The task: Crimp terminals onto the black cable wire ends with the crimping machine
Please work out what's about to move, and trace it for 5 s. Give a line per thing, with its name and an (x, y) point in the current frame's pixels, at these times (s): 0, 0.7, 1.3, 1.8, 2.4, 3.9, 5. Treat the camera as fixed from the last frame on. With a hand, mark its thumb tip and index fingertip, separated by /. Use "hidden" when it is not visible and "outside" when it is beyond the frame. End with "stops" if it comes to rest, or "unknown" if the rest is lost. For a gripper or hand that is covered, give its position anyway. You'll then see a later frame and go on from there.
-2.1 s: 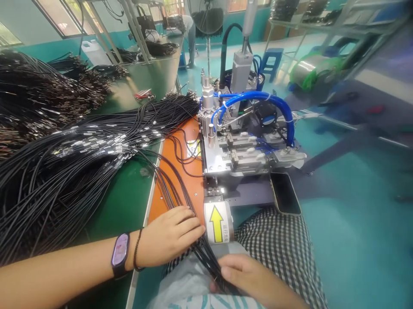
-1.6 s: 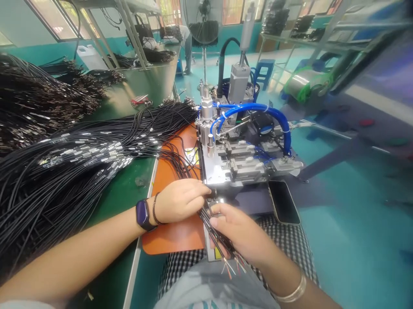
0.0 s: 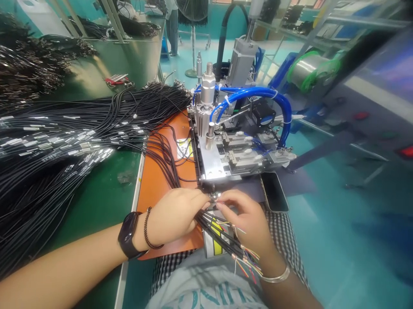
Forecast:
small bunch of black cables: (199, 216) (200, 214) (202, 216) (203, 219) (205, 218) (209, 218) (203, 229)
left hand: (199, 209)/(207, 208) (203, 202)/(205, 206) (202, 204)/(200, 213) (205, 206)/(202, 211) (206, 204)/(215, 196) (206, 203)/(222, 196) (197, 215)/(203, 206)
right hand: (220, 204)/(218, 205) (223, 199)/(219, 199) (220, 208)/(220, 211) (220, 205)/(215, 208) (224, 197)/(225, 202) (225, 194)/(224, 197) (227, 234)/(212, 239)

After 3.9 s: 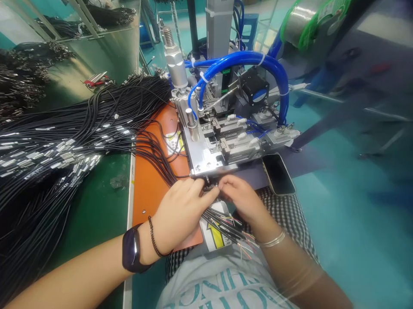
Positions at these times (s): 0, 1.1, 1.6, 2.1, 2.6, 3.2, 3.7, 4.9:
small bunch of black cables: (205, 214) (198, 228) (192, 210) (195, 226) (198, 225) (194, 213) (189, 217) (188, 202)
left hand: (200, 199)/(217, 189) (191, 213)/(198, 202) (188, 197)/(192, 192) (203, 217)/(208, 204) (200, 216)/(207, 205) (185, 202)/(188, 203) (180, 200)/(185, 202) (140, 174)/(153, 162)
right hand: (220, 187)/(220, 190) (222, 232)/(205, 240) (213, 213)/(199, 211) (212, 208)/(207, 207) (213, 209)/(209, 208) (224, 203)/(221, 204) (234, 221)/(218, 224) (247, 208)/(239, 214)

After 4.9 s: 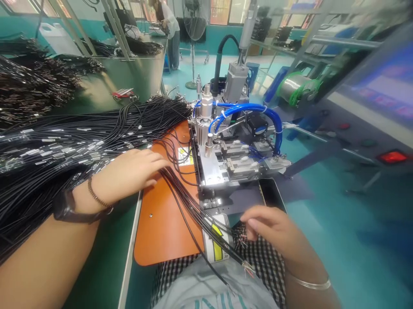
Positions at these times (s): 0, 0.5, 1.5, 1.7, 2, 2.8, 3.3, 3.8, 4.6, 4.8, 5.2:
small bunch of black cables: (194, 210) (186, 224) (189, 253) (196, 270) (195, 268) (185, 236) (200, 265) (203, 226) (204, 223) (196, 233) (202, 226)
left hand: (156, 178)/(169, 169) (164, 187)/(170, 183) (195, 228)/(216, 218) (204, 260)/(206, 248) (184, 290)/(202, 251) (173, 222)/(183, 215) (202, 260)/(208, 255) (203, 214)/(202, 214) (199, 213)/(209, 208) (206, 217)/(204, 218) (205, 212)/(206, 213)
right hand: (248, 219)/(241, 223) (239, 271)/(260, 279) (213, 268)/(212, 271) (210, 267)/(211, 268) (227, 235)/(224, 244) (238, 271)/(256, 290) (212, 249)/(201, 267) (204, 217)/(209, 231) (220, 220)/(217, 214) (219, 212)/(214, 210) (222, 206)/(222, 203)

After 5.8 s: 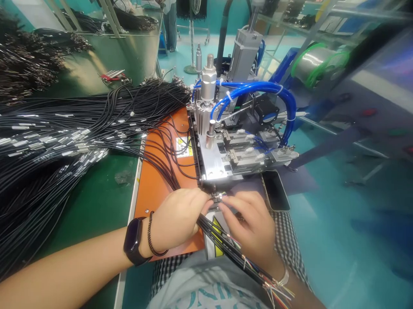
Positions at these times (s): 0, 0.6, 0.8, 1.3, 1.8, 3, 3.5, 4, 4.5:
small bunch of black cables: (201, 221) (204, 225) (205, 225) (209, 229) (202, 224) (200, 227) (197, 224) (198, 231) (201, 234)
left hand: (208, 205)/(206, 208) (204, 211)/(206, 215) (202, 210)/(206, 215) (207, 213)/(207, 216) (207, 209)/(204, 213) (207, 213)/(209, 213) (207, 208)/(205, 212) (207, 217)/(212, 211) (207, 227)/(215, 212)
right hand: (226, 206)/(224, 200) (230, 200)/(226, 202) (229, 202)/(226, 204) (226, 201)/(224, 209) (236, 189)/(231, 187) (228, 203)/(223, 200) (223, 206)/(220, 208) (233, 207)/(227, 198) (234, 216)/(231, 210)

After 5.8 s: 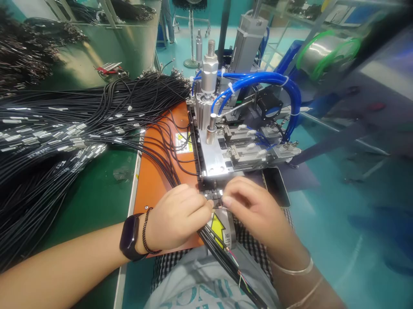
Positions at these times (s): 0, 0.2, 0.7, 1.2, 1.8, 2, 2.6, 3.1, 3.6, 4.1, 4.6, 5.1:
small bunch of black cables: (204, 232) (201, 230) (198, 224) (203, 223) (205, 218) stops
left hand: (206, 215)/(211, 212) (206, 214)/(209, 211) (203, 210)/(205, 211) (206, 209)/(208, 209) (202, 201)/(217, 195) (201, 201)/(217, 194) (202, 201)/(215, 196) (202, 201)/(217, 195) (198, 201)/(216, 195) (200, 201)/(221, 193) stops
right hand: (227, 197)/(226, 204) (235, 200)/(228, 196) (220, 210)/(217, 208) (219, 202)/(213, 202) (226, 193)/(224, 199) (226, 193)/(226, 198) (226, 190)/(223, 186) (226, 186)/(223, 189) (228, 191)/(227, 196) (228, 186)/(223, 189) (226, 189)/(225, 193) (227, 188)/(226, 194)

